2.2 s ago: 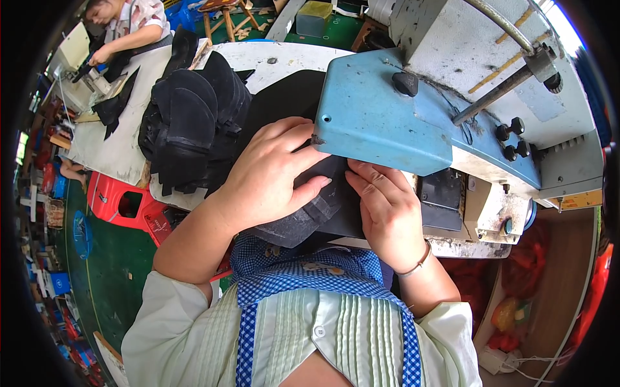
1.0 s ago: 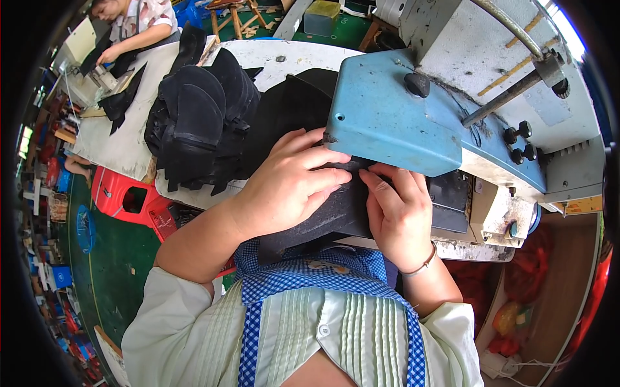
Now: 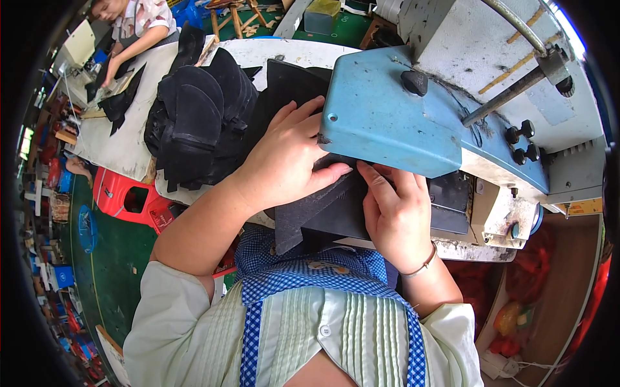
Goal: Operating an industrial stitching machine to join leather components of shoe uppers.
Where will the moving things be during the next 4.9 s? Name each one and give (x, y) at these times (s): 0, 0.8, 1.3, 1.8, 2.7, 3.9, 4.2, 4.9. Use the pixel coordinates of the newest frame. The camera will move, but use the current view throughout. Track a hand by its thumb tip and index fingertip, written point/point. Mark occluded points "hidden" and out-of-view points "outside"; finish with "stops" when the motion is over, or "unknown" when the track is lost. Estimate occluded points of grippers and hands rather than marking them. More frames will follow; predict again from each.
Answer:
black leather shoe upper: (302, 163) (300, 164) (274, 241) (299, 235) hidden hidden hidden hidden
black leather shoe upper: (190, 110) (190, 110) (196, 119) (187, 116) (298, 226) (315, 217) (316, 203) (312, 189)
left hand: (341, 172)/(342, 144) (297, 178)/(314, 146) (203, 134)/(185, 134) (169, 120)/(164, 114) (323, 212)/(334, 171) (330, 205)/(334, 167) (324, 191)/(330, 156) (323, 184)/(323, 153)
right hand: (374, 195)/(364, 164) (340, 227)/(336, 167) (318, 244)/(305, 236) (341, 249)/(328, 245) (369, 196)/(356, 171) (369, 194)/(360, 171) stops

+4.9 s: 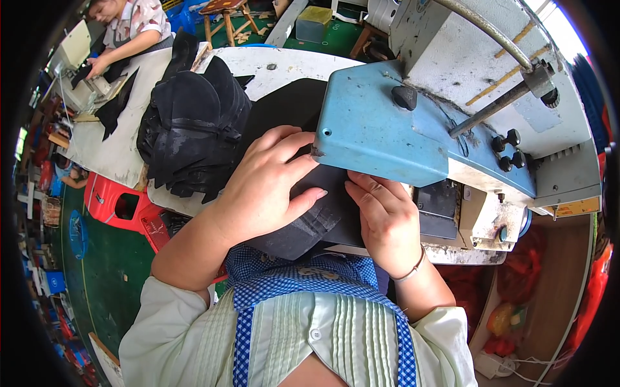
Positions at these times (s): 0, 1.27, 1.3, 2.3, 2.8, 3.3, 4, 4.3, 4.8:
black leather shoe upper: (305, 198) (296, 186) (296, 184) (293, 160) (282, 185) (294, 238) hidden hidden hidden
black leather shoe upper: (186, 116) (186, 116) (186, 116) (186, 116) (186, 116) (192, 115) (268, 236) (283, 225) (291, 233)
left hand: (315, 193)/(314, 163) (328, 206)/(333, 181) (328, 204)/(333, 180) (321, 164)/(327, 134) (282, 203)/(292, 173) (194, 128)/(176, 127) (236, 215)/(240, 166) (266, 208)/(273, 158) (315, 216)/(321, 180)
right hand: (361, 207)/(352, 183) (366, 202)/(356, 178) (365, 203)/(357, 178) (371, 197)/(354, 170) (323, 244)/(320, 179) (332, 227)/(321, 218) (339, 236)/(321, 214) (349, 235)/(331, 204) (356, 215)/(345, 183)

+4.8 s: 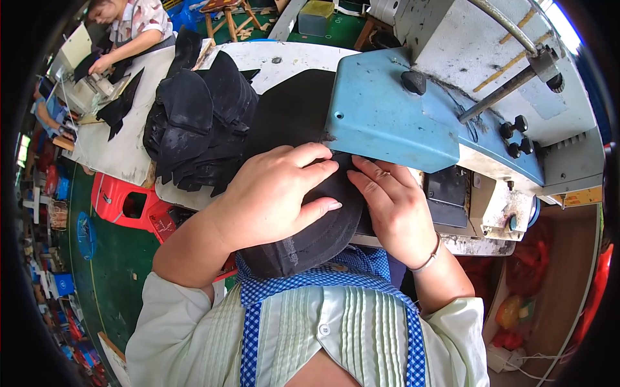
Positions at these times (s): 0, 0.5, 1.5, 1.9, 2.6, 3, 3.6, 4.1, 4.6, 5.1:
black leather shoe upper: (302, 223) (309, 213) (318, 196) (316, 190) (314, 183) (314, 179) (307, 168) (305, 148) (294, 177) (297, 226)
left hand: (326, 205)/(332, 169) (332, 201)/(333, 165) (326, 177)/(328, 147) (325, 174)/(328, 142) (330, 187)/(336, 152) (332, 193)/(343, 175) (336, 176)/(346, 154) (334, 148)/(340, 130) (289, 198)/(306, 164) (185, 127)/(169, 125)
right hand: (367, 204)/(356, 172) (373, 198)/(362, 169) (375, 193)/(364, 165) (375, 192)/(364, 166) (373, 191)/(363, 166) (376, 188)/(365, 165) (373, 187)/(364, 162) (373, 186)/(365, 164) (337, 239)/(334, 173) (330, 233)/(325, 227)

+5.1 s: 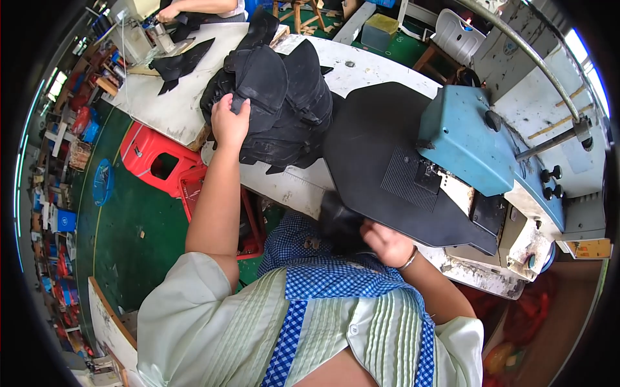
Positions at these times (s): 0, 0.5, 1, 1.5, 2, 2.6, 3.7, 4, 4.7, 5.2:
black leather shoe upper: (341, 223) (355, 232) hidden hidden hidden hidden hidden hidden hidden hidden
black leather shoe upper: (256, 89) (263, 90) (364, 210) (367, 217) (371, 210) (371, 209) (375, 204) (378, 200) (385, 190) (386, 183)
left hand: (249, 100)/(232, 95) (247, 93)/(236, 87) (305, 223)/(332, 135) (375, 214)/(388, 183) (385, 214)/(398, 178) (386, 202)/(403, 173) (381, 207)/(399, 181) (381, 202)/(398, 176) (385, 185)/(396, 157) (389, 187)/(401, 164)
right hand: (371, 236)/(367, 230) (385, 249)/(378, 240) (414, 227)/(420, 198) (412, 224)/(409, 189) (421, 218)/(420, 182) (426, 211)/(422, 183) (424, 213)/(422, 184) (426, 212)/(422, 183) (431, 208)/(424, 185) (426, 212)/(424, 184)

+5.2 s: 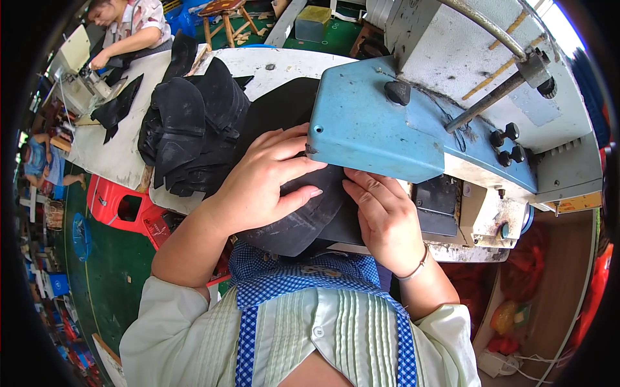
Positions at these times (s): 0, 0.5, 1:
left hand: (311, 194)/(319, 167) (315, 203)/(323, 180) (318, 201)/(325, 184)

